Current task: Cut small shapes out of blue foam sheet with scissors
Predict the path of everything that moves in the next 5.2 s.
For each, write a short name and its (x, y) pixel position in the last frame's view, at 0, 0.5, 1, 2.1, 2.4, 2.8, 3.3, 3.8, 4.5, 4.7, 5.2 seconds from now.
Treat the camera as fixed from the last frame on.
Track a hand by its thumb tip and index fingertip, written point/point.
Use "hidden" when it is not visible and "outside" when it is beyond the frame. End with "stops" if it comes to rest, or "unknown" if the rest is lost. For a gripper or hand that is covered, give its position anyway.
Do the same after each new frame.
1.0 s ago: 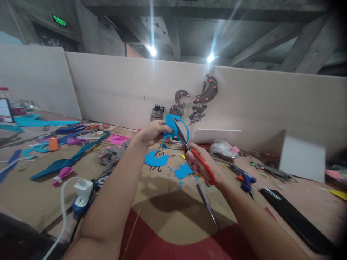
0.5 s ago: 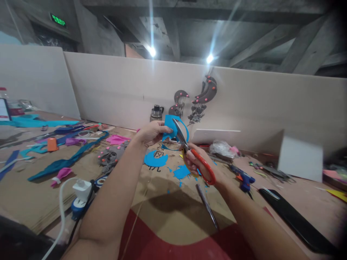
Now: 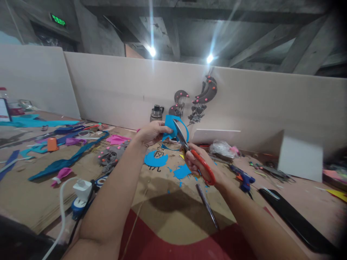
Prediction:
scissors with red and yellow handles: (189, 150) (189, 151) (189, 150) (175, 206) (175, 206) (175, 206) (175, 206) (175, 206) (176, 209) (189, 182) (191, 154)
blue foam piece with a thin loop: (174, 126) (174, 127) (174, 127) (180, 129) (185, 133) (189, 131) (200, 131) (190, 130) (176, 122) (172, 118) (176, 118)
left hand: (173, 132)/(173, 130) (173, 132)/(173, 130) (173, 132)/(172, 130) (181, 135)/(181, 134) unknown
right hand: (185, 152)/(185, 155) (183, 152)/(185, 156) (182, 151)/(185, 156) (184, 178)/(181, 173) (188, 141)/(187, 140) (192, 133)/(194, 137) (201, 134)/(201, 137) (192, 134)/(191, 138) (184, 218)/(174, 203) (189, 198)/(180, 184) (184, 157)/(181, 152)

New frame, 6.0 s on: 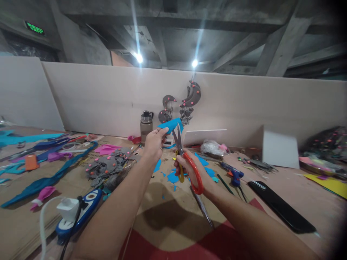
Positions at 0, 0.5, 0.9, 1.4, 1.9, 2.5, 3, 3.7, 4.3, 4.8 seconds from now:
scissors with red and yellow handles: (183, 155) (184, 152) (187, 153) (190, 158) (191, 159) (192, 159) (192, 161) (189, 163) (184, 161) (180, 161)
blue foam piece with a thin loop: (171, 126) (173, 127) (173, 131) (173, 134) (174, 136) (174, 136) (176, 137) (176, 138) (173, 139) (166, 143)
left hand: (170, 128)/(165, 131) (171, 130)/(167, 131) (171, 132)/(167, 132) (171, 134)/(167, 135) (172, 136)/(169, 137) (172, 137)/(168, 139) (173, 138)/(169, 139) (173, 139)/(169, 140) (169, 138)/(166, 139) (163, 143)/(159, 143)
right hand: (175, 156)/(177, 158) (178, 154)/(178, 155) (181, 154)/(184, 161) (181, 160)/(189, 167) (182, 162)/(189, 166) (183, 164)/(192, 168) (183, 165)/(190, 170) (181, 167)/(189, 170) (174, 163)/(182, 167) (173, 165)/(181, 170)

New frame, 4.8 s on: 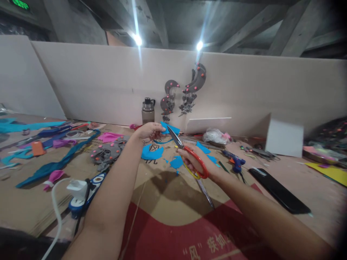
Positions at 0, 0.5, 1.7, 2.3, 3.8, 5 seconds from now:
scissors with red and yellow handles: (183, 147) (208, 122) (203, 130) (203, 127) (187, 137) (187, 138)
blue foam piece with a thin loop: (169, 130) (174, 131) (190, 134) (188, 128) (184, 116) (185, 117)
left hand: (165, 131)/(161, 130) (171, 131)/(166, 130) (190, 136)/(187, 135) (188, 129)/(183, 132) (176, 117)/(173, 118) (178, 116)/(174, 121)
right hand: (176, 151)/(184, 156) (191, 130)/(200, 118) (190, 132)/(199, 127) (190, 133)/(197, 122) (179, 138)/(183, 143) (179, 137)/(181, 143)

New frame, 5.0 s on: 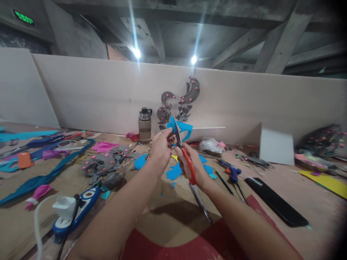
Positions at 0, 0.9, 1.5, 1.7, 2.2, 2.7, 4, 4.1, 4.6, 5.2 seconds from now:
scissors with red and yellow handles: (182, 149) (183, 149) (181, 151) (181, 151) (180, 154) (180, 156) (179, 154) (180, 153) (204, 140) (197, 143)
blue foam piece with a thin loop: (180, 127) (180, 128) (178, 129) (178, 130) (174, 133) (172, 136) (170, 135) (171, 135) (169, 135) (186, 148)
left hand: (173, 127)/(170, 131) (170, 127)/(167, 128) (168, 128)/(164, 131) (168, 128)/(161, 131) (163, 130)/(155, 132) (160, 134)/(154, 134) (156, 135)/(155, 133) (157, 135)/(156, 133) (167, 134)/(161, 135) (188, 149)/(183, 149)
right hand: (174, 148)/(177, 153) (174, 151)/(178, 154) (174, 152)/(175, 154) (174, 153)/(175, 155) (172, 157)/(177, 160) (172, 160)/(178, 163) (171, 162)/(177, 162) (173, 159)/(179, 161) (190, 145)/(194, 138) (186, 148)/(191, 138)

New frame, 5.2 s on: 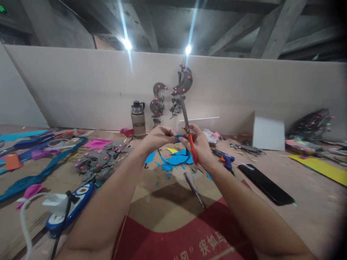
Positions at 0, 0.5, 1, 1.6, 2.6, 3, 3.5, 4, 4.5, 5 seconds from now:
scissors with red and yellow handles: (189, 133) (197, 130) (183, 138) (179, 140) stops
blue foam piece with a thin loop: (178, 139) (183, 134) (162, 124) (164, 120) (170, 123) (170, 123) (167, 123) (167, 123) stops
left hand: (180, 140)/(176, 140) (184, 134)/(181, 138) (158, 121)/(155, 123) (161, 119)/(160, 120) (167, 122)/(165, 123) (167, 122)/(164, 123) (165, 122)/(161, 124) (165, 123)/(162, 125) (164, 124)/(160, 126) (163, 123)/(159, 126)
right hand: (177, 138)/(183, 128) (184, 130)/(190, 125) (175, 140)/(179, 144) (170, 141)/(176, 147) (173, 139)/(176, 146) (172, 140)/(178, 146) (172, 139)/(175, 147) (172, 138)/(174, 146) (171, 140)/(175, 147) (174, 141)/(171, 146)

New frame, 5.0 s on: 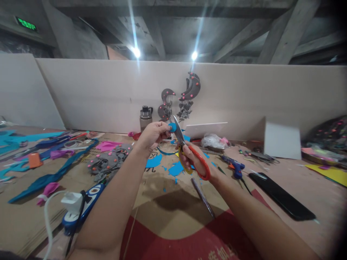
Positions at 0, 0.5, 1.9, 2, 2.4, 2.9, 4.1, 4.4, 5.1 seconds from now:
blue foam piece with a thin loop: (173, 129) (173, 130) (179, 129) (179, 129) (181, 128) (179, 128) (177, 129) (176, 129) (173, 131)
left hand: (172, 128)/(168, 131) (173, 128)/(167, 131) (177, 128)/(173, 129) (178, 128)/(173, 129) (179, 127)/(175, 129) (177, 127)/(173, 128) (176, 128)/(170, 130) (174, 128)/(168, 131) (172, 130)/(167, 132)
right hand: (183, 146)/(179, 151) (182, 146)/(179, 151) (182, 146)/(182, 151) (182, 146)/(182, 151) (182, 146)/(182, 150) (183, 146)/(183, 150) (182, 146)/(183, 152) (181, 147)/(184, 154) (178, 153)/(181, 156)

